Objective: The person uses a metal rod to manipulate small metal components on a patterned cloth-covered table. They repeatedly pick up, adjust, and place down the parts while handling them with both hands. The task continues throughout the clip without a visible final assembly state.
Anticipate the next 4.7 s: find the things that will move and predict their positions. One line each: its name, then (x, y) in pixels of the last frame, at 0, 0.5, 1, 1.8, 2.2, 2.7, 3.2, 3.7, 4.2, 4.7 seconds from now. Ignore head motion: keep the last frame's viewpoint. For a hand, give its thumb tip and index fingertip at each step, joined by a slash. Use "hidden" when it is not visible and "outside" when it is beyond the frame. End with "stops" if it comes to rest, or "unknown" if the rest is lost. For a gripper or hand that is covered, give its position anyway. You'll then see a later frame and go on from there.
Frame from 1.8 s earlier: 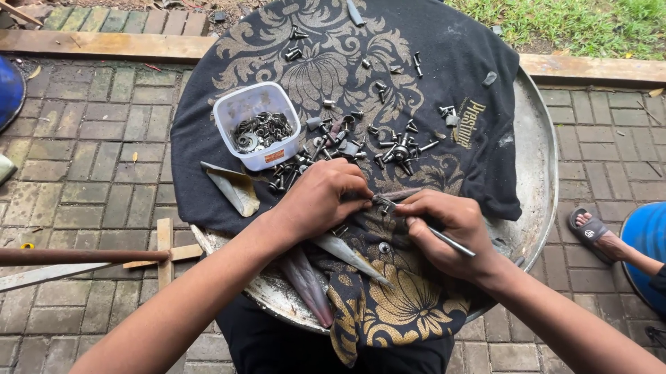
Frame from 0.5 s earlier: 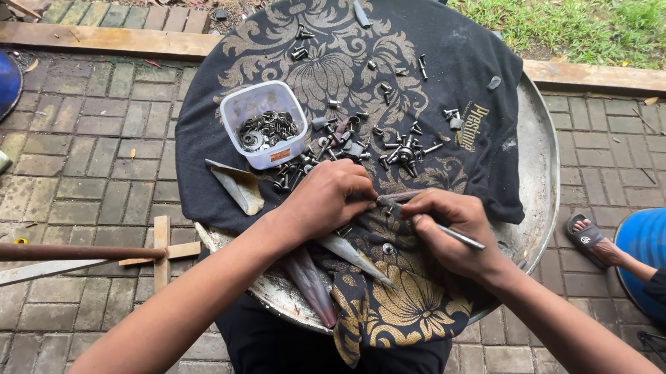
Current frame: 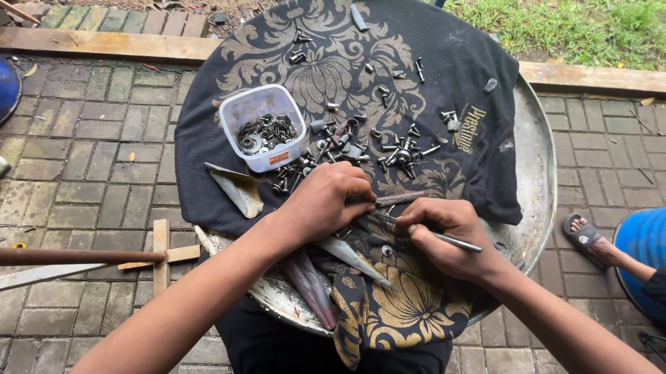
thin metal rod: (434, 234) (435, 229) (439, 227) (440, 230) (436, 230) (440, 229) (436, 229) (438, 227) (442, 213) (431, 237)
right hand: (412, 225)/(404, 227) (415, 218)/(403, 219) (418, 216)/(407, 216) (418, 219)/(409, 221) (416, 219)/(409, 221) (420, 217)/(410, 220) (417, 217)/(410, 220) (418, 215)/(408, 217) (418, 207)/(406, 205) (408, 229)/(399, 230)

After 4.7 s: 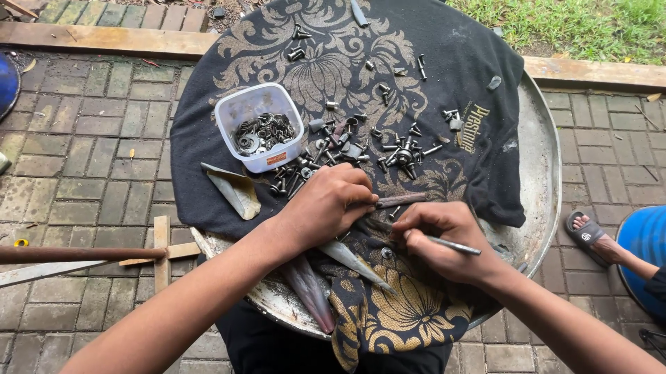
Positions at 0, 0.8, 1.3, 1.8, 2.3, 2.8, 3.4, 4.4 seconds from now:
thin metal rod: (431, 239) (437, 225) (441, 220) (440, 220) (443, 222) (441, 225) (432, 234) (434, 233)
right hand: (407, 231)/(398, 232) (412, 216)/(404, 215) (415, 212)/(407, 213) (413, 213)/(405, 215) (414, 215)/(406, 217) (414, 218)/(407, 220) (411, 226)/(404, 230) (413, 227)/(407, 227)

